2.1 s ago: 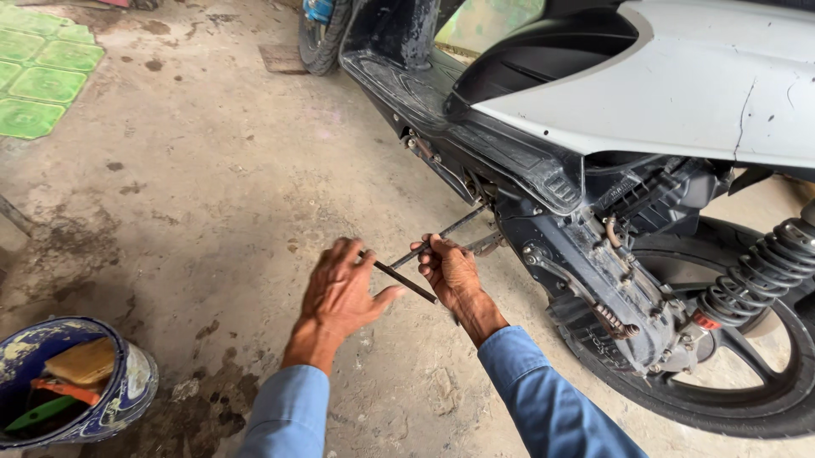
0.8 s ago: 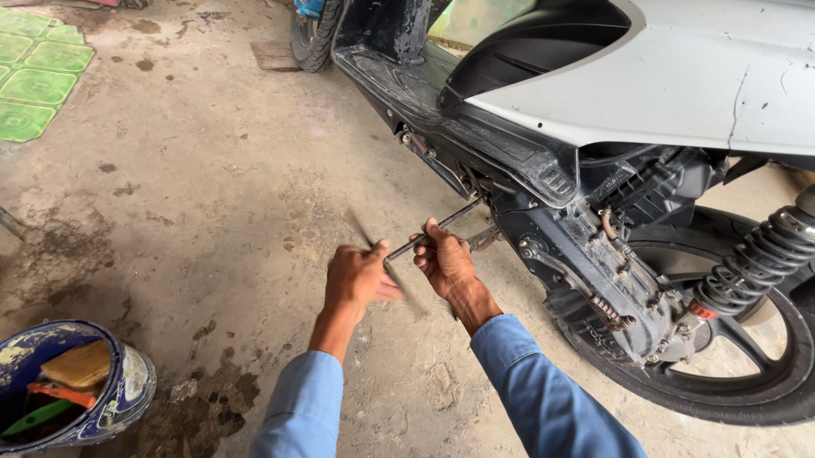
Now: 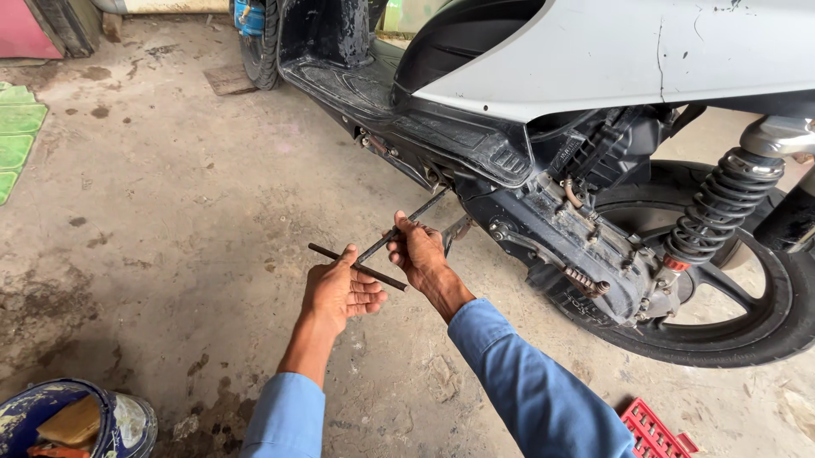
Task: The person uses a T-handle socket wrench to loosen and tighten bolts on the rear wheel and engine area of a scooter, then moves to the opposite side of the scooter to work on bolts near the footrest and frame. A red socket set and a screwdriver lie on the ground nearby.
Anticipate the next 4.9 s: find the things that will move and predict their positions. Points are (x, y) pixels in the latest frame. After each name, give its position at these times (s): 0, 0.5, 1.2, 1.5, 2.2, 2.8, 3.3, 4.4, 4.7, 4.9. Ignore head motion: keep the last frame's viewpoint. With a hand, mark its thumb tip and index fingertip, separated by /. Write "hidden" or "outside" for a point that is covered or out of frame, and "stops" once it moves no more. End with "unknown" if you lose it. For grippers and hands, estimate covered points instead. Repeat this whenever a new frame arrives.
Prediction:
black T-handle socket wrench: (390, 237) (390, 239) (389, 238) (395, 238) (396, 241) (397, 236) (398, 239) (377, 277) (391, 331) (400, 345)
left hand: (350, 245)/(368, 278) (365, 291)/(337, 268) (347, 265)/(339, 268) (374, 261)/(366, 279) (361, 286)/(343, 272) (364, 259)/(361, 263) (371, 274)/(364, 283) (332, 311)/(332, 320) (336, 346)/(322, 342) (330, 339)/(317, 325)
right hand: (399, 213)/(397, 230) (408, 222)/(396, 226) (403, 213)/(401, 225) (404, 214)/(408, 227) (411, 217)/(406, 226) (417, 215)/(407, 220) (411, 215)/(412, 227) (390, 260)/(387, 269) (399, 310)/(396, 317) (403, 325)/(401, 334)

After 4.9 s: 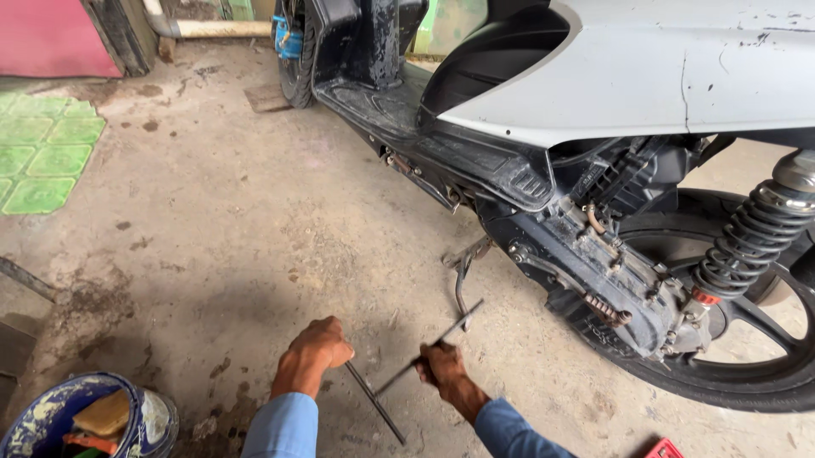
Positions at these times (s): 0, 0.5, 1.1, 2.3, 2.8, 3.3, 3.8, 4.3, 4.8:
black T-handle socket wrench: (415, 363) (415, 376) (420, 293) (433, 271) (434, 265) (435, 266) (434, 268) (426, 266) (436, 266)
left hand: (347, 352)/(334, 337) (379, 349)/(363, 343) (428, 302)/(416, 303) (407, 257)/(401, 262) (429, 290)/(418, 276) (423, 286)/(416, 280) (434, 289)/(425, 260) (417, 280)/(410, 270) (415, 264)/(406, 269)
right hand: (419, 342)/(416, 351) (417, 358)/(417, 366) (425, 274)/(424, 282) (434, 251)/(440, 267) (433, 244)/(433, 257) (434, 251)/(434, 262) (435, 245)/(431, 253) (435, 243)/(439, 261) (443, 253)/(440, 258)

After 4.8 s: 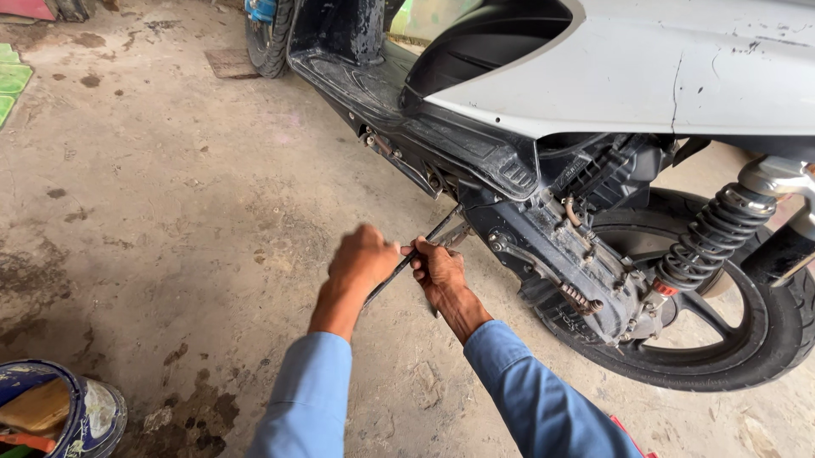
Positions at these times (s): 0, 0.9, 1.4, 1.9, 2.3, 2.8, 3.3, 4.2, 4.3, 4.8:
black T-handle socket wrench: (413, 252) (422, 285) (452, 286) (489, 309) (504, 304) (511, 306) (511, 307) (492, 305) (487, 310) (439, 315)
left hand: (393, 249)/(383, 254) (434, 275)/(428, 282) (464, 298)/(453, 287) (487, 304)/(470, 294) (497, 307)/(475, 294) (511, 311)/(483, 293) (521, 313)/(486, 291) (528, 311)/(485, 283) (522, 306)/(478, 279) (413, 314)/(386, 317)
right hand: (419, 239)/(415, 245) (437, 268)/(423, 267) (463, 276)/(456, 276) (534, 294)/(524, 294) (543, 301)/(532, 301) (545, 302)/(533, 302) (544, 305)/(531, 305) (522, 301)/(509, 300) (509, 295)/(497, 294) (456, 281)/(448, 286)

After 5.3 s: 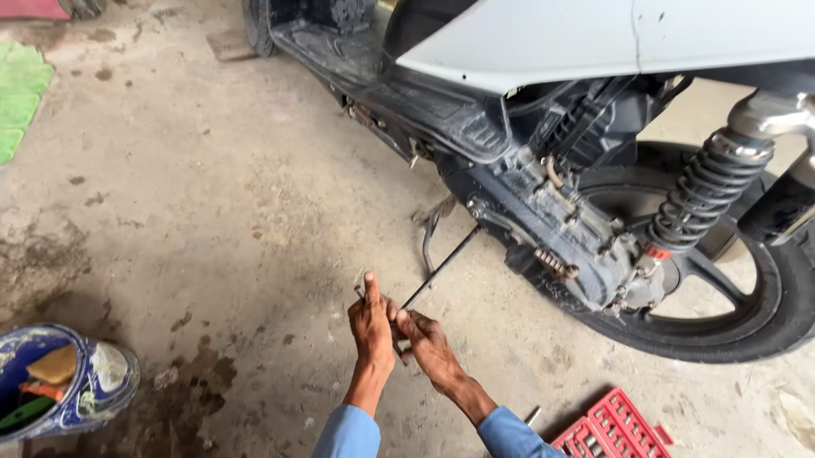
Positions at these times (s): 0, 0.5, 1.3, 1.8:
black T-handle socket wrench: (428, 280) (424, 286) (431, 288) (436, 295)
left hand: (366, 278)/(379, 315) (368, 280)/(402, 303) (373, 275)/(411, 308) (371, 294)/(388, 311)
right hand: (407, 314)/(395, 326) (386, 332)/(385, 345) (388, 339)/(390, 343) (400, 339)/(393, 333)

